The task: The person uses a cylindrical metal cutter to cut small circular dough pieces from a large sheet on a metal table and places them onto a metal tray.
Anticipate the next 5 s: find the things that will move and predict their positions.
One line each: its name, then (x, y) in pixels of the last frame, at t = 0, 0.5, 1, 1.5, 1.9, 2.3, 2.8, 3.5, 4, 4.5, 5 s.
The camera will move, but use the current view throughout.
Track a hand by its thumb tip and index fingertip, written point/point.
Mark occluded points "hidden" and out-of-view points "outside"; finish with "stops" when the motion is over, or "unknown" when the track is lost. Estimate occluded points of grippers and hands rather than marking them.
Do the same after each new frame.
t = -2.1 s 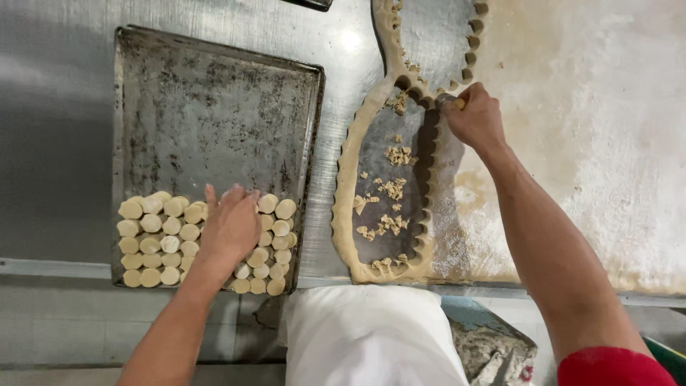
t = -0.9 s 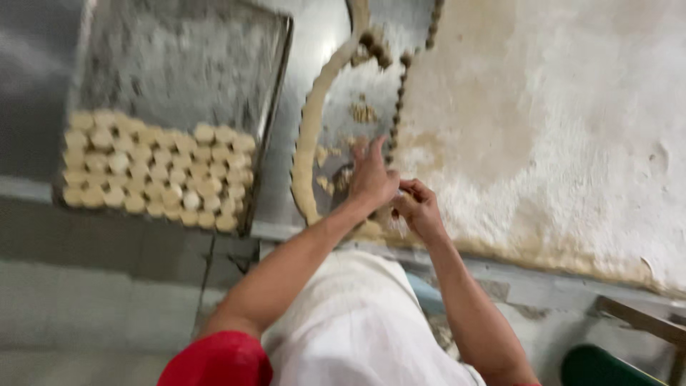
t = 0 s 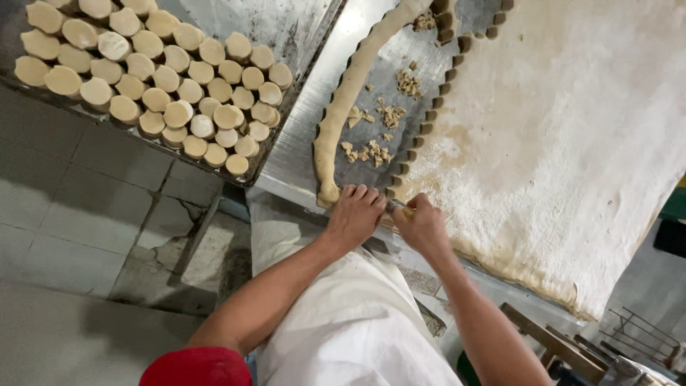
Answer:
cylindrical metal cutter with yellow grip: (399, 209) (400, 216) (409, 198) (392, 181) (371, 162) (425, 94) (452, 102) (431, 172) (436, 192) (421, 181) (410, 178)
stack of round dough pieces: hidden hidden hidden hidden hidden (360, 99) (369, 96) (224, 41) (196, 18) hidden hidden
left hand: (380, 210)/(382, 199) (384, 215)/(389, 200) (385, 194)/(397, 190) (378, 200)/(383, 194) (363, 141)/(374, 141) (374, 74)/(394, 80) (370, 63)/(400, 72) (215, 51)/(231, 32) (203, 28)/(208, 16) (222, 12)/outside (394, 174)/(398, 175)
right hand: (395, 210)/(406, 210) (391, 204)/(395, 192) (413, 202)/(422, 197) (388, 180)/(397, 173) (363, 167)/(377, 140) (416, 118)/(432, 107) (507, 100)/(508, 79) (460, 171)/(462, 161) (432, 191)/(447, 199) (412, 176)/(423, 181) (406, 179)/(417, 177)

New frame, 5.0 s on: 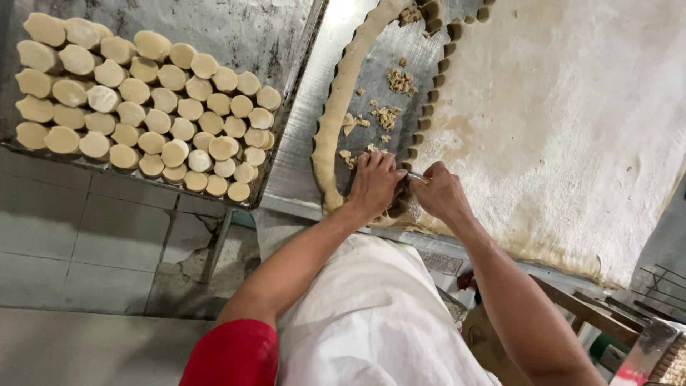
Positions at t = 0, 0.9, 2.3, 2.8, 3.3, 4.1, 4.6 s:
cylindrical metal cutter with yellow grip: (416, 178) (419, 165) (381, 180) (445, 114) (442, 106) (396, 161) (387, 169)
stack of round dough pieces: hidden hidden hidden (384, 134) (346, 92) outside (96, 24)
left hand: (398, 176)/(403, 175) (405, 164)/(411, 163) (383, 145)/(398, 134) (401, 98)/(420, 100) (334, 60)/(360, 56) (102, 23)/outside (68, 25)/(84, 16)
right hand: (411, 180)/(423, 176) (420, 168)/(428, 168) (384, 185)/(383, 162) (444, 127)/(473, 84) (488, 101)/(492, 76) (418, 154)/(423, 142) (399, 162)/(411, 150)

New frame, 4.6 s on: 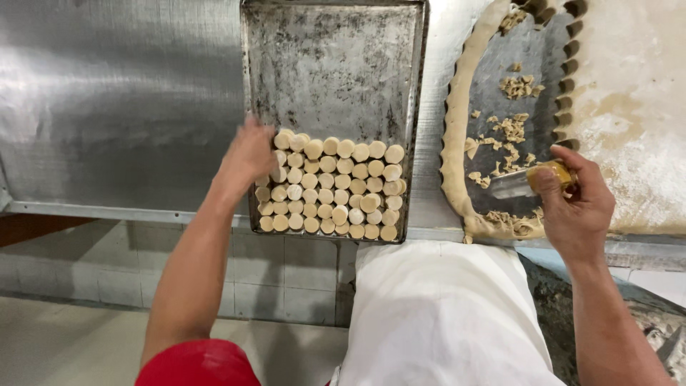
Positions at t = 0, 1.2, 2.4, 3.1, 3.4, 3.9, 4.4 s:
cylindrical metal cutter with yellow grip: (528, 181) (607, 128) (601, 109) (608, 105) (592, 90) (574, 100) (591, 124)
left hand: (270, 149)/(275, 138) (473, 143)/(474, 141) (563, 117)/(580, 99) (560, 109)/(580, 93) (563, 102)/(577, 84) (543, 111)/(549, 101) (504, 118)/(537, 110)
right hand: (541, 172)/(553, 154) (594, 130)/(614, 116) (584, 107)/(601, 97) (580, 92)/(588, 88) (579, 87)/(600, 78) (557, 114)/(555, 114) (591, 140)/(618, 93)

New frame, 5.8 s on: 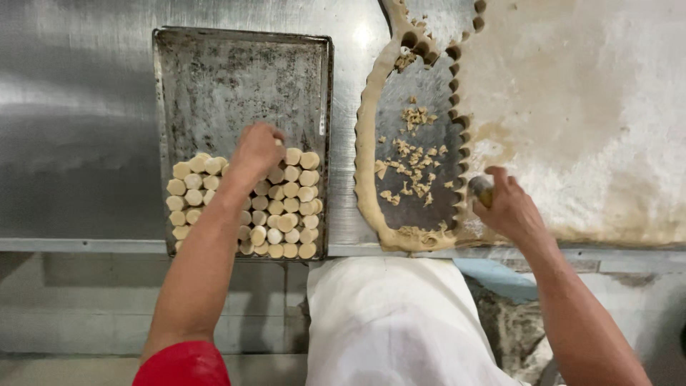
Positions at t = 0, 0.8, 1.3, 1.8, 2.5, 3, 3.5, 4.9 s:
cylindrical metal cutter with yellow grip: (482, 190) (463, 110) (481, 93) (465, 89) (466, 75) (413, 162) (460, 132) (506, 172)
stack of round dough pieces: hidden hidden hidden hidden hidden hidden (430, 155) (241, 147)
left hand: (281, 151)/(284, 139) (456, 113)/(457, 107) (452, 101)/(467, 84) (450, 91)/(449, 93) (455, 89)/(455, 85) (400, 140)/(427, 132) (425, 126)/(454, 119) (241, 159)/(245, 146)
right hand: (476, 192)/(493, 167) (464, 102)/(478, 100) (463, 89)/(475, 83) (462, 96)/(476, 89) (463, 70)/(477, 66) (425, 164)/(419, 137) (471, 141)/(487, 101) (502, 173)/(530, 174)

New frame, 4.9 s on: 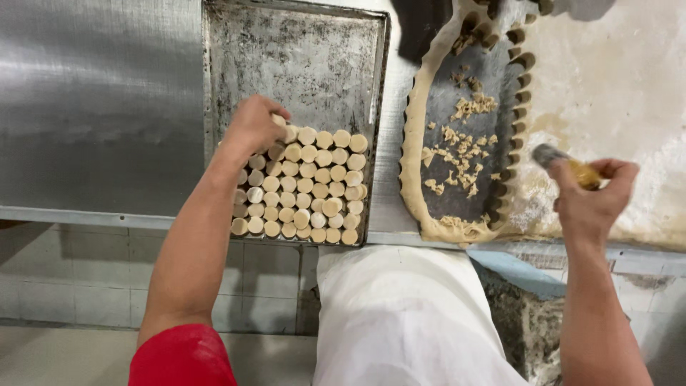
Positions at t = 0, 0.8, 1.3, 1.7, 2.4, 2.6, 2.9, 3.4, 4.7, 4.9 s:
cylindrical metal cutter with yellow grip: (563, 166) (547, 43) (526, 36) (552, 31) (531, 59) (536, 144) (548, 222) (526, 210) (476, 173) (501, 141)
left hand: (281, 138)/(284, 124) (508, 67)/(514, 59) (510, 59)/(508, 48) (516, 53)/(528, 32) (506, 67)/(510, 50) (514, 146)/(500, 105) (493, 203)/(499, 180) (497, 217)/(497, 203) (423, 150)/(452, 140) (414, 138)/(446, 125)
right hand: (559, 167)/(590, 169) (539, 34)/(558, 30) (515, 45)/(528, 41) (534, 21)/(552, 10) (526, 85)/(516, 67) (528, 150)/(529, 123) (557, 204)/(541, 198) (531, 215)/(543, 207) (494, 182)/(511, 142) (521, 137)/(534, 105)

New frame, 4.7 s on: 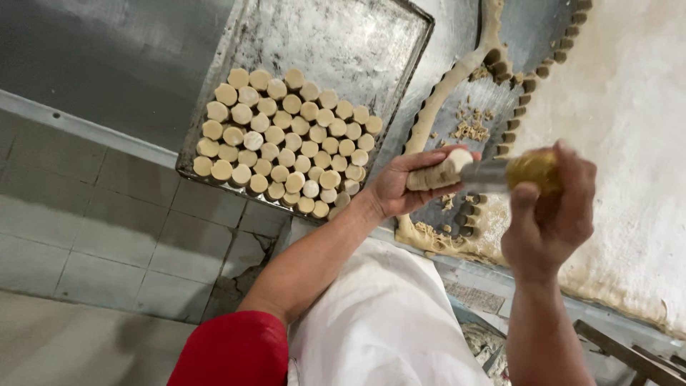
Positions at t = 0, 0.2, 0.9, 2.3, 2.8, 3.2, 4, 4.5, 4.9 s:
cylindrical metal cutter with yellow grip: (509, 175) (531, 156) (432, 167) (496, 219) (486, 223) (485, 222) (493, 212) (482, 211) (501, 202)
stack of round dough pieces: (437, 173) (436, 160) (327, 24) (241, 59) hidden hidden hidden hidden hidden
left hand: (437, 151)/(464, 150) (434, 138)/(464, 136) (328, 30)/(343, 7) (230, 58)/(239, 44) (460, 213)/(466, 208) (460, 222)/(472, 214) (472, 209)/(482, 203) (469, 207)/(466, 205) (476, 197)/(488, 194)
right hand: (524, 186)/(552, 154) (553, 155)/(567, 132) (416, 158)/(419, 148) (483, 217)/(503, 217) (489, 224)/(496, 223) (482, 224)/(489, 219) (490, 211)/(500, 207) (484, 213)/(488, 212) (498, 200)/(507, 198)

